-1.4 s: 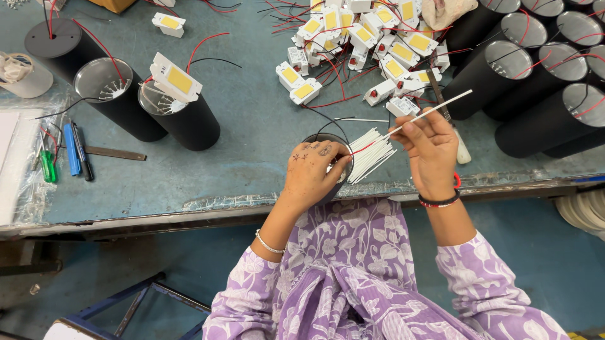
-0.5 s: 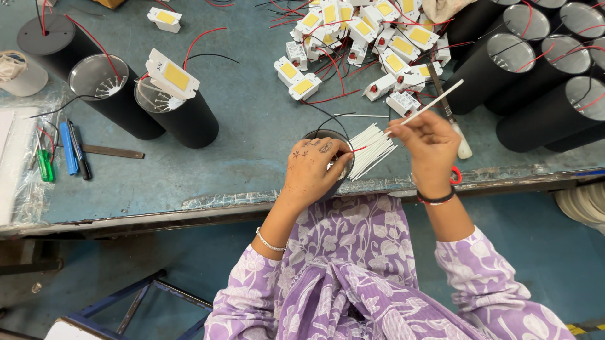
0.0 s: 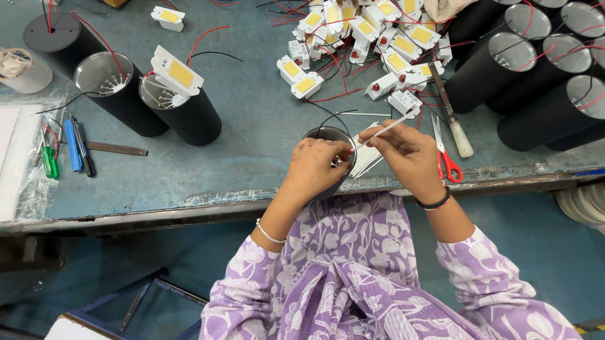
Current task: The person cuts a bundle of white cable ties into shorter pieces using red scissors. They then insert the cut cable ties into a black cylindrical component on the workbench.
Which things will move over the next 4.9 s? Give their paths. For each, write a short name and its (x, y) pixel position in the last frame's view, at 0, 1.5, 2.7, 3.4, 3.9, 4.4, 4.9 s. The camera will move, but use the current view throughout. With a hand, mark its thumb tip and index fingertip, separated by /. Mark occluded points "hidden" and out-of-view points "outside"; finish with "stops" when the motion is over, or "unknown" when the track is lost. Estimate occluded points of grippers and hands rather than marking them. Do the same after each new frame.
thin white sleeve piece: (389, 128) (360, 147) (356, 158) stops
thin white sleeve piece: hidden hidden hidden (417, 98) (426, 87) (413, 89) (370, 109)
left hand: (347, 162)/(349, 151) (338, 167)/(341, 158) (331, 134)/(328, 113) (335, 127)/(335, 120) (334, 129)/(334, 122) (334, 129)/(334, 123) (338, 137)/(339, 119)
right hand: (376, 140)/(373, 127) (352, 159)/(355, 146) (373, 163)/(367, 157) (422, 99)/(421, 92) (430, 84)/(428, 79) (421, 87)/(430, 75) (368, 115)/(370, 107)

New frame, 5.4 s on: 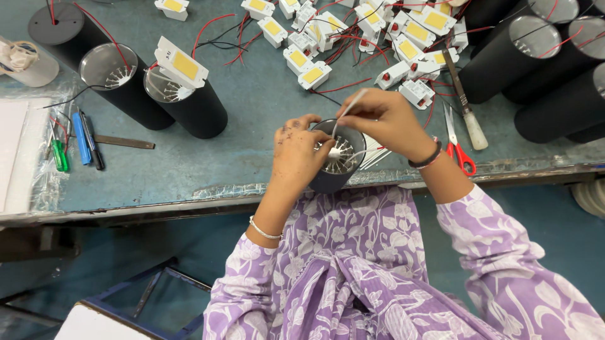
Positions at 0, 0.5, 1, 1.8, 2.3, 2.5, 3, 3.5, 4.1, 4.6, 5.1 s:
black cylindrical lamp housing: (336, 159) (332, 163) (330, 161) (330, 163) (327, 169) (327, 169) (325, 170) (324, 172) (329, 174) stops
thin white sleeve piece: (364, 152) (358, 163) (357, 170) (357, 179) (356, 190) (355, 191) (350, 193) (353, 197) (355, 204) (356, 195) (355, 196)
thin white sleeve piece: (347, 110) (337, 127) (333, 142) (332, 150) (328, 160) (328, 161) (323, 166) (324, 168) (328, 168) (334, 164) (337, 165)
left hand: (331, 144)/(330, 140) (320, 148)/(320, 146) (319, 150)/(317, 146) (308, 157)/(319, 139) (305, 164)/(315, 146) (304, 165)/(314, 148) (302, 166)/(312, 150) (302, 167)/(311, 153) (308, 166)/(316, 158) stops
right hand: (346, 125)/(346, 117) (330, 141)/(325, 133) (330, 149)/(324, 143) (328, 158)/(326, 151) (322, 167)/(322, 158) (322, 169)/(321, 161) (320, 172)/(320, 163) (318, 173)/(319, 165) (323, 173)/(325, 164) (329, 169)/(331, 161) (330, 168)/(330, 159)

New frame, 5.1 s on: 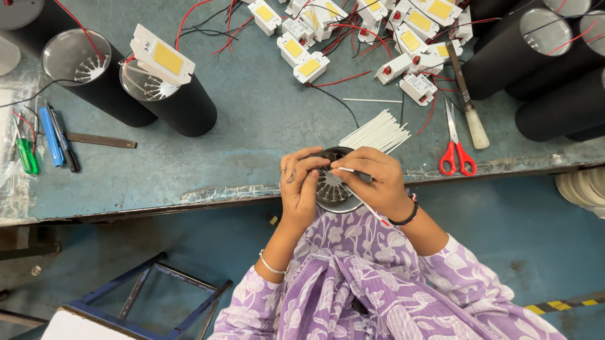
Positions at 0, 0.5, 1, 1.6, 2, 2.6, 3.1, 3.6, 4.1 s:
black cylindrical lamp housing: (336, 180) (336, 176) (339, 178) (360, 184) (355, 188) (351, 186) (352, 181) (380, 181) (378, 190)
thin white sleeve piece: (365, 204) (364, 191) (361, 190) (363, 191) (355, 191) (352, 190) (354, 189) (432, 199) (439, 215)
thin white sleeve piece: (344, 169) (342, 155) (330, 155) hidden hidden hidden hidden (426, 165) (433, 185)
left hand: (315, 170)/(324, 162) (314, 162)/(325, 154) (324, 149)/(329, 128) (360, 137)/(370, 136) (357, 135)/(364, 137) (353, 139)/(362, 133) (348, 144)/(352, 122) (404, 210)/(413, 164) (407, 221)/(431, 197)
right hand: (336, 172)/(337, 163) (335, 160)/(336, 154) (332, 160)/(334, 152) (326, 159)/(328, 151) (324, 159)/(325, 151) (327, 159)/(330, 153) (336, 157)/(338, 150) (446, 179)/(427, 165) (404, 252)/(415, 226)

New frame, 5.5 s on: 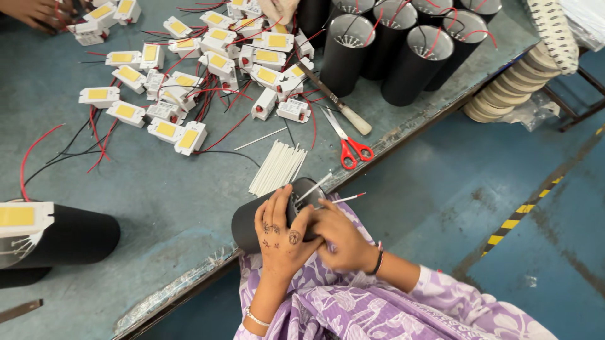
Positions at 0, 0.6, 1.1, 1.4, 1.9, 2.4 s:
black cylindrical lamp housing: (277, 217) (270, 211) (278, 213) (281, 216) (264, 231) (237, 227)
thin white sleeve piece: (337, 201) (309, 194) (315, 200) (320, 203) (309, 224) (270, 214)
thin white sleeve piece: (313, 189) (264, 182) (288, 178) (291, 186) (280, 213) (217, 216)
white LED driver with yellow label and wires: (294, 110) (297, 113) (395, 74) (395, 90) (291, 120) (292, 123)
left hand: (319, 229)/(310, 206) (305, 219)/(257, 199) (309, 223)/(279, 200) (314, 226)/(286, 202) (299, 245)/(264, 228) (273, 235)/(213, 226)
right hand: (324, 238)/(313, 230) (296, 122)/(298, 106) (406, 90)/(379, 68) (409, 101)/(383, 79) (294, 134)/(295, 125) (311, 147)/(312, 143)

